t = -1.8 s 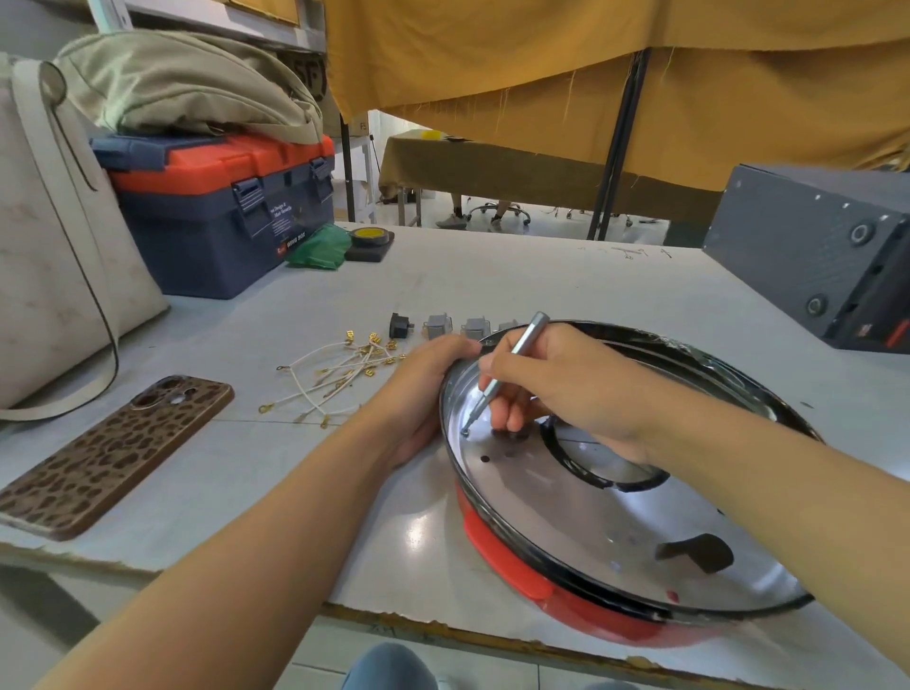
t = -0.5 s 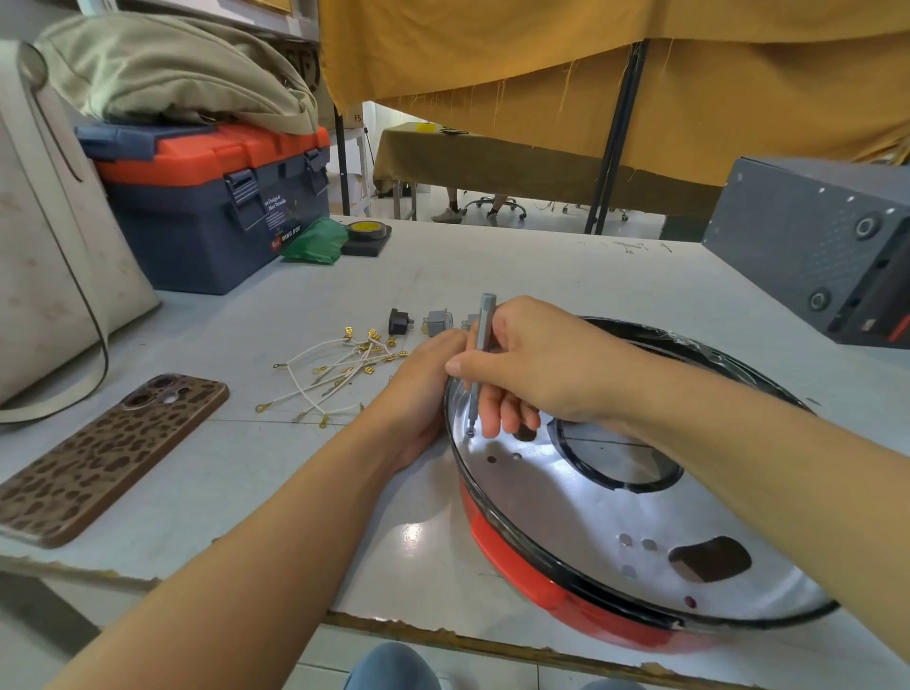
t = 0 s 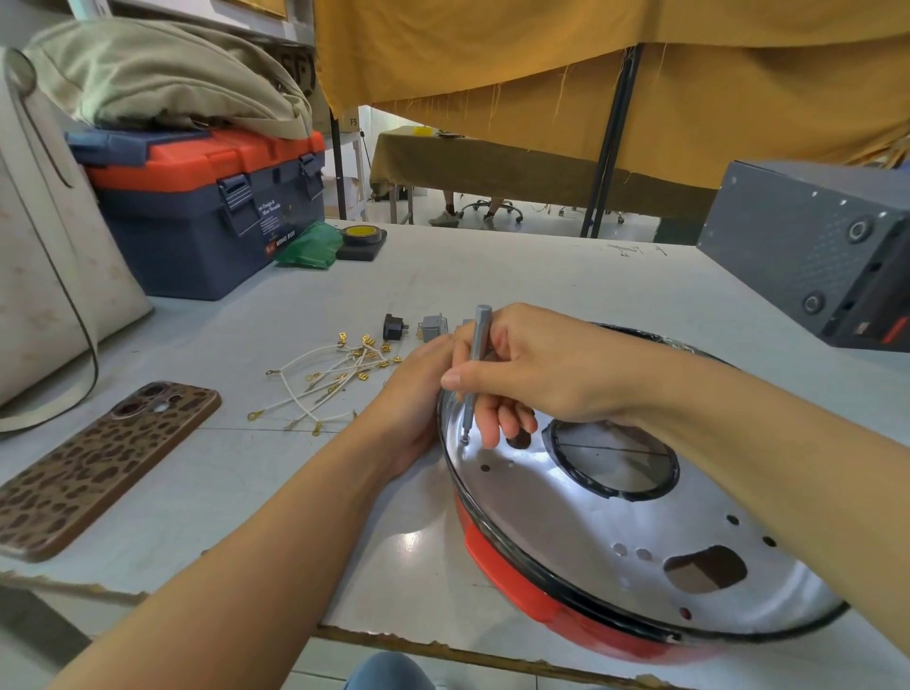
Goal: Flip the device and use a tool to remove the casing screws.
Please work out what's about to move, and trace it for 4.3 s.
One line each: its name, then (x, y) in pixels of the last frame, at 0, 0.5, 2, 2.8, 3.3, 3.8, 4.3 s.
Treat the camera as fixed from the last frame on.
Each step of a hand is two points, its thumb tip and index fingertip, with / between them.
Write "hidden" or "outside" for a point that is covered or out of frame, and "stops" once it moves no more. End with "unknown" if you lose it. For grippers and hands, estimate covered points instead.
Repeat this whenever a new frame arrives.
silver precision screwdriver: (475, 371) (481, 374) (481, 374) (471, 372) (488, 373) (494, 373) (487, 370)
left hand: (482, 339)/(520, 383) (483, 338)/(514, 374) (476, 345)/(506, 367) (473, 353)/(496, 382) (477, 346)/(497, 368) (477, 349)/(495, 363) (475, 360)/(493, 348)
right hand: (435, 372)/(463, 404) (450, 383)/(473, 407) (461, 371)/(474, 397) (445, 355)/(457, 397) (464, 366)/(467, 406) stops

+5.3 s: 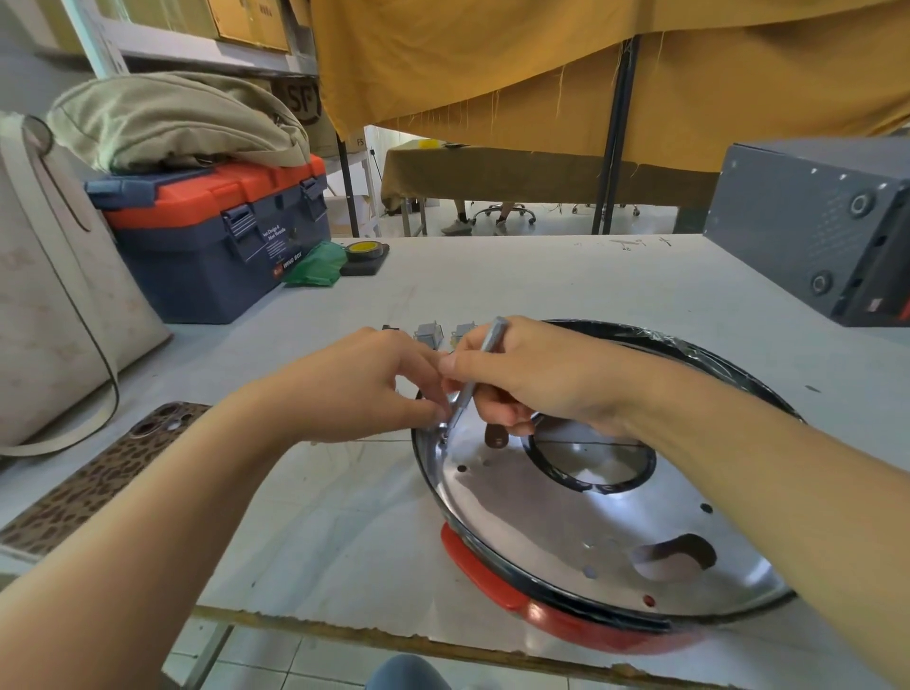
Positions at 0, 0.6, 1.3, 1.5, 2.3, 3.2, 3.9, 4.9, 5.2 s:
silver precision screwdriver: (473, 374) (474, 379) (482, 376) (484, 377) (486, 351) (535, 366) (536, 379) (818, 302) (793, 273)
round metal plate with black rim: (609, 469) (609, 469) (609, 469) (609, 469) (609, 469) (609, 469) (609, 469) (598, 385) (603, 301)
small screw: (442, 434) (444, 443) (450, 439) (450, 438) (450, 428) (372, 385) (368, 395) hidden hidden
left hand: (453, 407)/(465, 418) (449, 410)/(461, 421) (455, 429)/(463, 425) (456, 433)/(469, 422) (462, 426)/(464, 420) (366, 379)/(381, 381) (350, 392)/(367, 379) (413, 342)/(425, 369) (448, 276)/(461, 292)
right hand: (437, 358)/(457, 408) (452, 371)/(458, 407) (449, 356)/(462, 397) (461, 374)/(472, 393) (463, 341)/(474, 359) (501, 373)/(483, 391) (496, 396)/(481, 407) (734, 310)/(749, 282) (732, 286)/(756, 249)

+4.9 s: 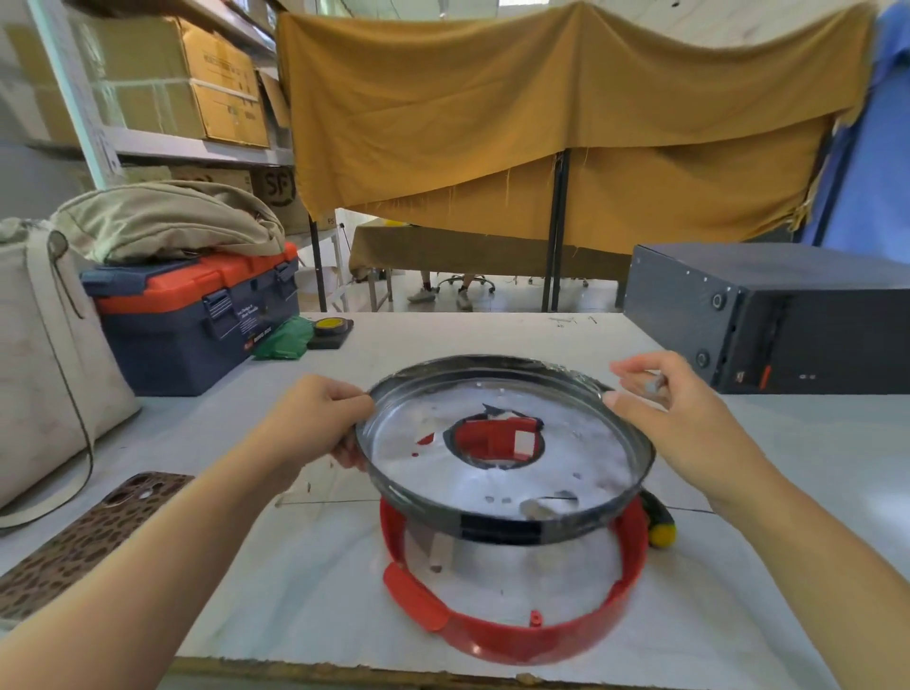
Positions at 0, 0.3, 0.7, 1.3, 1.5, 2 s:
silver precision screwdriver: (654, 383) (649, 359) (624, 347) (587, 359) (580, 360) (593, 359)
round metal plate with black rim: (503, 447) (513, 381) (517, 355) (495, 355) stops
left hand: (367, 414)/(376, 436) (397, 359)/(408, 371) (434, 348)/(425, 346) (433, 351)/(437, 353) (439, 350)/(440, 359) (466, 376)/(462, 365)
right hand: (603, 388)/(612, 367) (609, 368)/(625, 340) (593, 346)/(610, 336) (549, 352)/(571, 344) (545, 355)/(564, 348) (589, 370)/(568, 348)

